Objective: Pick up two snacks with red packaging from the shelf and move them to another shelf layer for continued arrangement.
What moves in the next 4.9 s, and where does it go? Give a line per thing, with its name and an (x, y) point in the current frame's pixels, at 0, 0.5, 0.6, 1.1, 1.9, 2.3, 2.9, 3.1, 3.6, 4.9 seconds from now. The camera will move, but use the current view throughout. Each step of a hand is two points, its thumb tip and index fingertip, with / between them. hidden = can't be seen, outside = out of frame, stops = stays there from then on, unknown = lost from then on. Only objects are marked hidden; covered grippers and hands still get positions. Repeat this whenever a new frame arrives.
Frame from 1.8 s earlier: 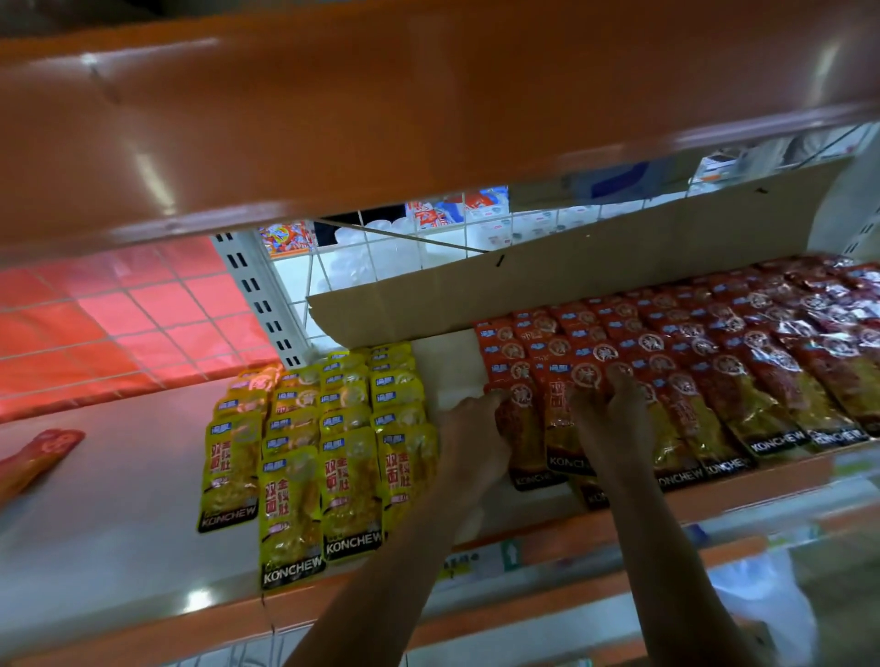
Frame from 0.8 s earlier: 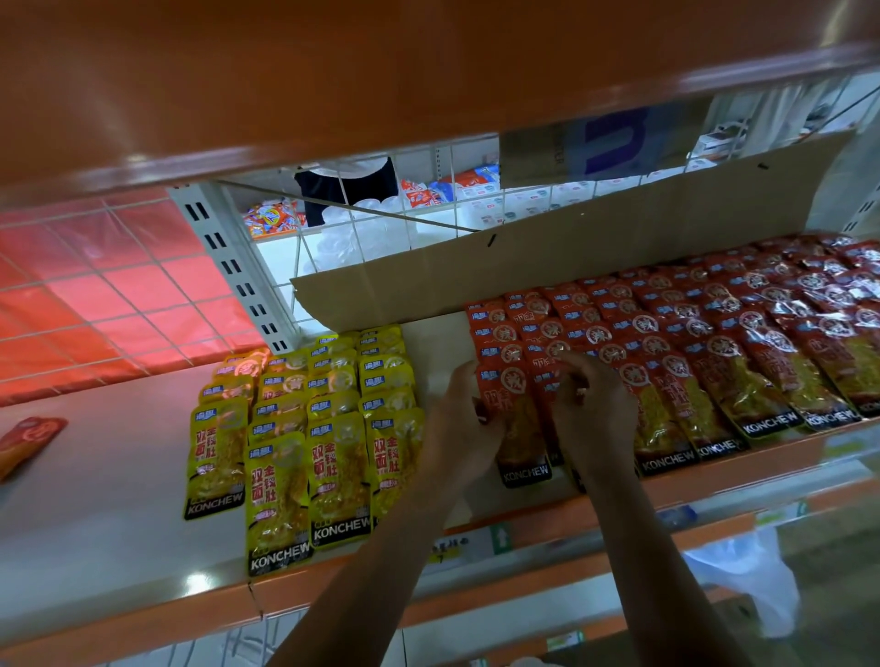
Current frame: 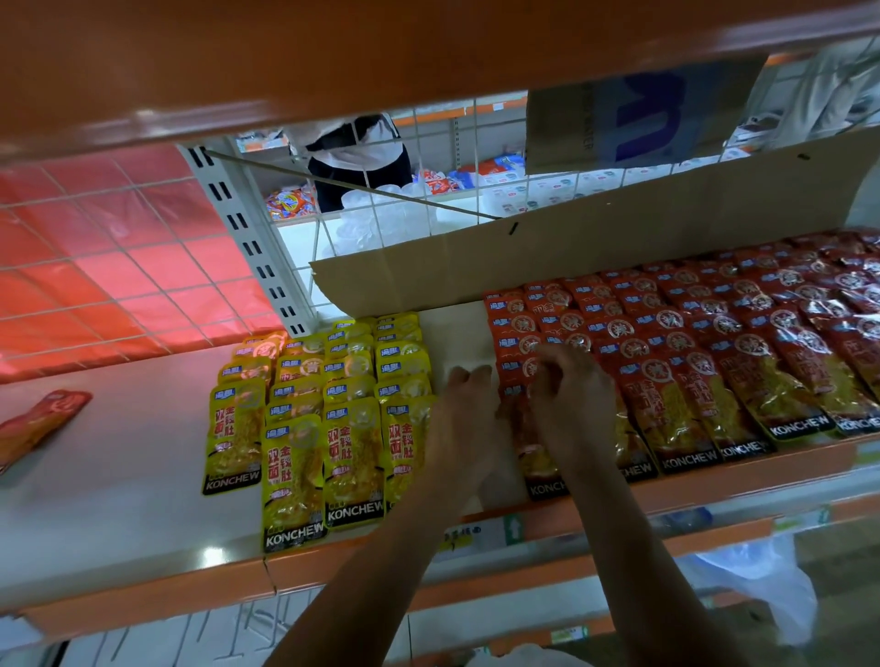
red snack packet: hidden hidden hidden hidden outside outside outside outside outside (463, 293)
red snack packet: (34, 426) (34, 426) (34, 426) (34, 426) (77, 413) (97, 444) (133, 448) (159, 413) (328, 355) (527, 329)
left hand: (507, 397)/(493, 373) (334, 376)/(320, 343) (284, 384)/(273, 356) (5, 444)/(9, 418) outside outside (16, 428)/(27, 414) (53, 404)/(67, 380) (251, 341)/(260, 316) (476, 320)/(472, 321)
right hand: (546, 363)/(538, 344) (355, 386)/(355, 359) (305, 400)/(303, 369) (54, 452)/(65, 415) (16, 439)/(83, 399) (34, 443)/(69, 411) (84, 437)/(120, 410) (117, 400)/(151, 379) (284, 339)/(318, 324) (528, 311)/(539, 315)

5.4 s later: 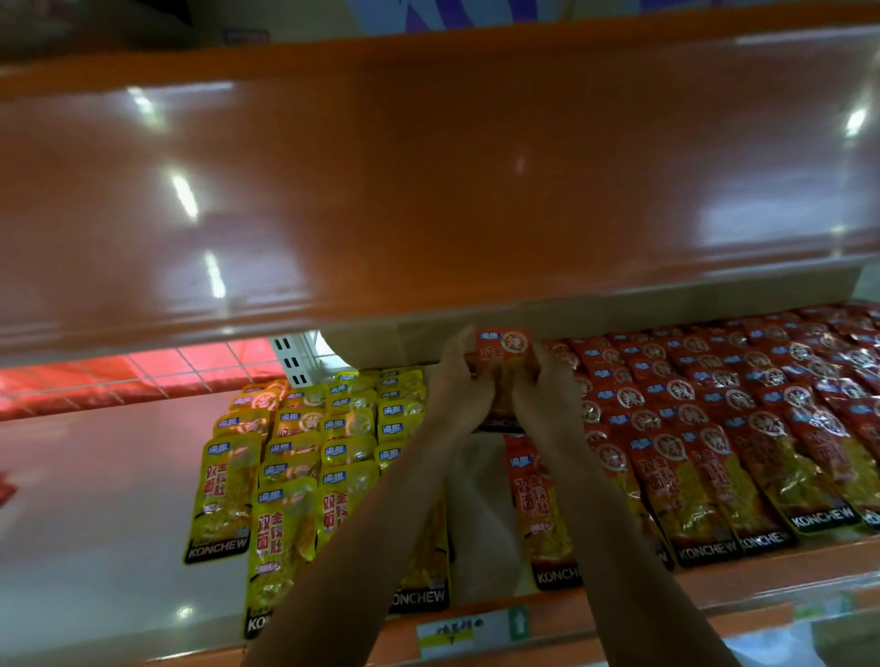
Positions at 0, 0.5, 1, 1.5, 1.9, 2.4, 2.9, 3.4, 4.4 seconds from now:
red snack packet: (508, 399) (483, 403) (483, 413) (479, 405) stops
red snack packet: outside outside outside outside outside outside outside outside (73, 435)
red snack packet: outside outside outside outside outside outside outside outside (172, 423)

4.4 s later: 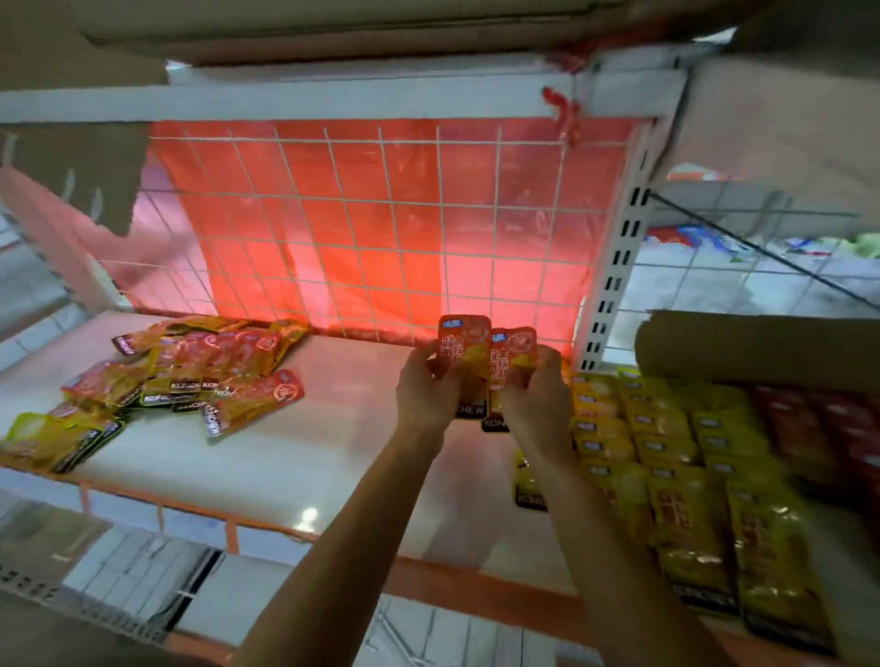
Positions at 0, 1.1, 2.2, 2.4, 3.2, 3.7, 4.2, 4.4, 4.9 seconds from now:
red snack packet: (463, 366) outside outside outside hidden hidden hidden hidden hidden
red snack packet: (510, 377) outside outside (845, 485) (839, 519) (843, 501) stops
left hand: (458, 362)/(446, 346) (840, 449)/(831, 440) outside/(850, 382) (845, 448)/(828, 404) (837, 467)/(817, 458) (729, 423)/(719, 393) (459, 383)/(448, 363) (367, 383)/(357, 364) (247, 386)/(243, 359)
right hand: (517, 369)/(529, 347) outside outside outside outside (748, 426)/(731, 398) (470, 414)/(466, 391) (386, 415)/(382, 394) (266, 415)/(242, 396)

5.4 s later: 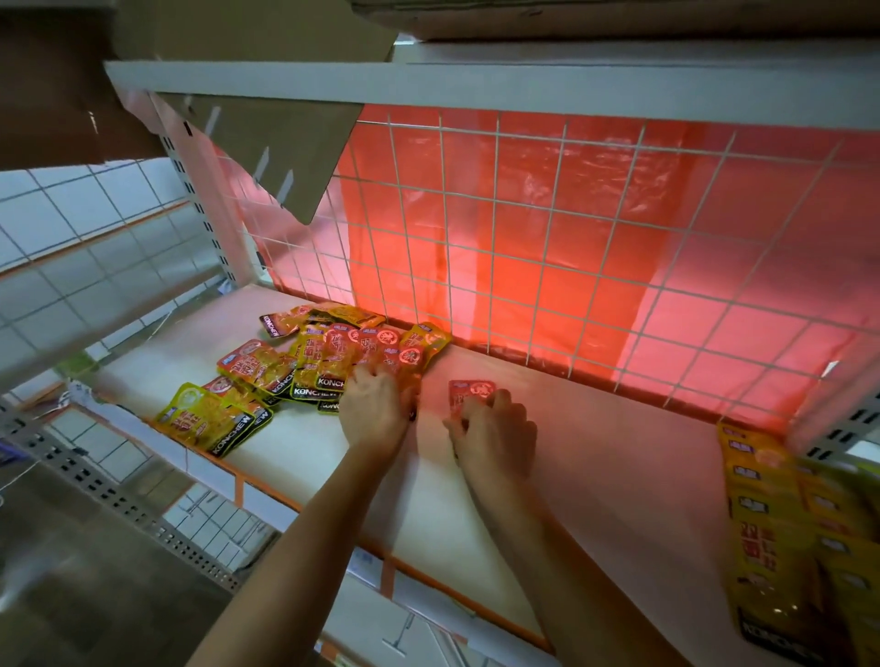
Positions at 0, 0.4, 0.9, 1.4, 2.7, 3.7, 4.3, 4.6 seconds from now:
red snack packet: (406, 366) (433, 388) (627, 418) outside outside outside hidden hidden
red snack packet: (472, 410) (500, 439) (688, 470) outside outside outside outside hidden
left hand: (414, 381)/(379, 373) (438, 410)/(410, 373) (651, 411)/(617, 419) outside outside outside outside/(842, 541) (605, 477)/(572, 438)
right hand: (447, 415)/(464, 405) (492, 431)/(526, 396) (689, 447)/(718, 422) outside outside outside outside/(879, 573) (616, 521)/(611, 473)

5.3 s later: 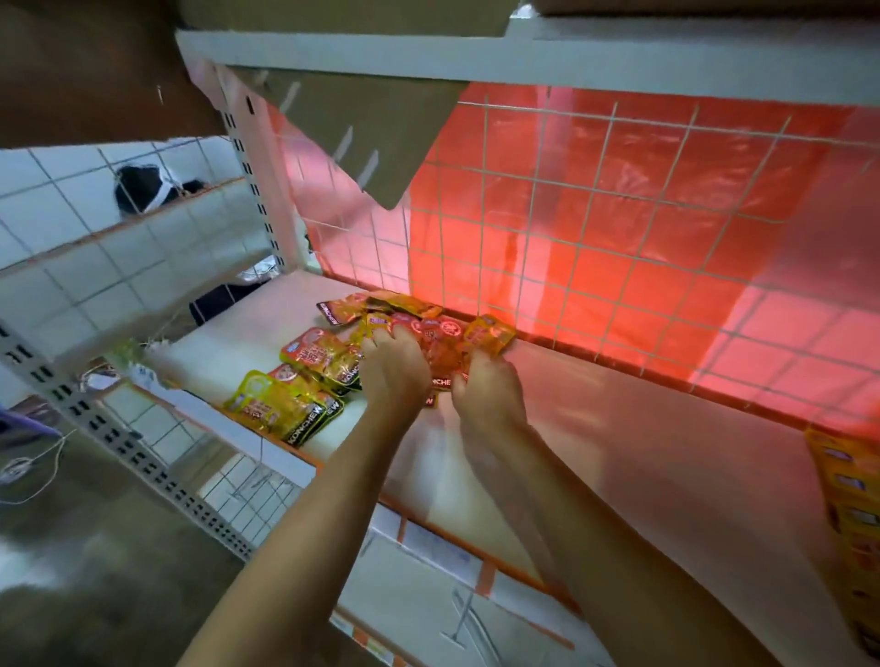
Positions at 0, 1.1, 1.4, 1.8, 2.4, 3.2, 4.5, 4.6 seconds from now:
red snack packet: (406, 344) (481, 353) (592, 381) (869, 519) outside outside outside outside
red snack packet: (441, 351) (524, 376) (653, 410) outside outside outside outside outside
left hand: (408, 349)/(396, 340) (483, 355)/(473, 358) (606, 391)/(598, 395) (874, 529)/outside outside outside outside outside
right hand: (458, 373)/(465, 360) (521, 371)/(524, 380) (651, 414)/(648, 415) outside outside outside outside outside

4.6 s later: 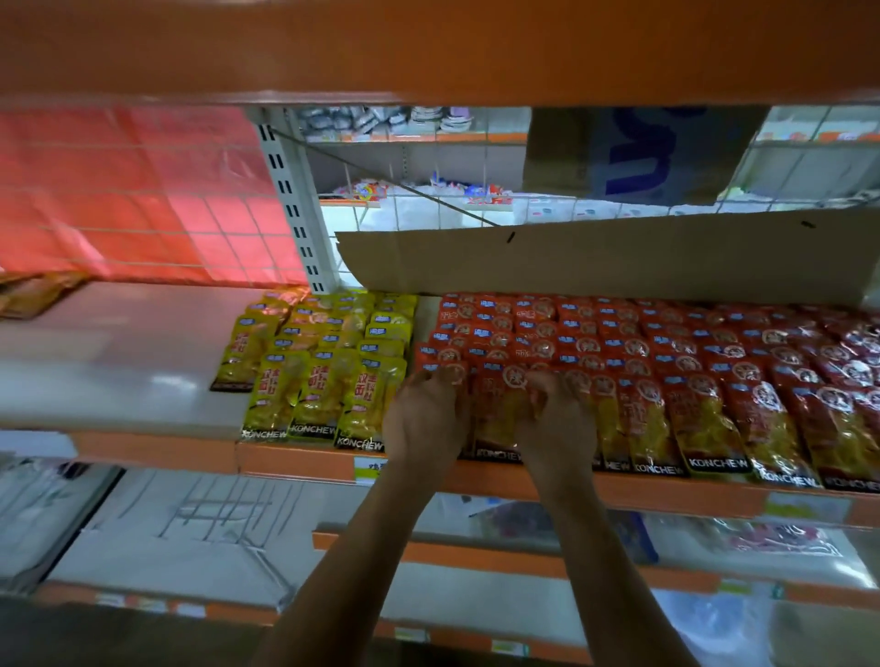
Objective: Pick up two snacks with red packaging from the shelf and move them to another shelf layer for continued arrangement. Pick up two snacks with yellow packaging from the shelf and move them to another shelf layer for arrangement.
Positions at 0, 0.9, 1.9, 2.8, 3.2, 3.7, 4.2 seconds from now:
yellow snack packet: hidden hidden hidden (19, 325) (47, 341) (111, 333) (204, 365)
yellow snack packet: (28, 293) (28, 293) (25, 288) (49, 319) (71, 338) (144, 342) (253, 365)
left hand: (468, 381)/(455, 367) (91, 377)/(82, 370) outside outside (36, 330)/(39, 335) (115, 327)/(105, 330) (201, 363)/(189, 362)
right hand: (522, 391)/(526, 371) (114, 399)/(132, 378) outside/(17, 283) (27, 323)/(16, 325) (39, 337)/(83, 311) (117, 330)/(152, 300) (242, 353)/(266, 318)

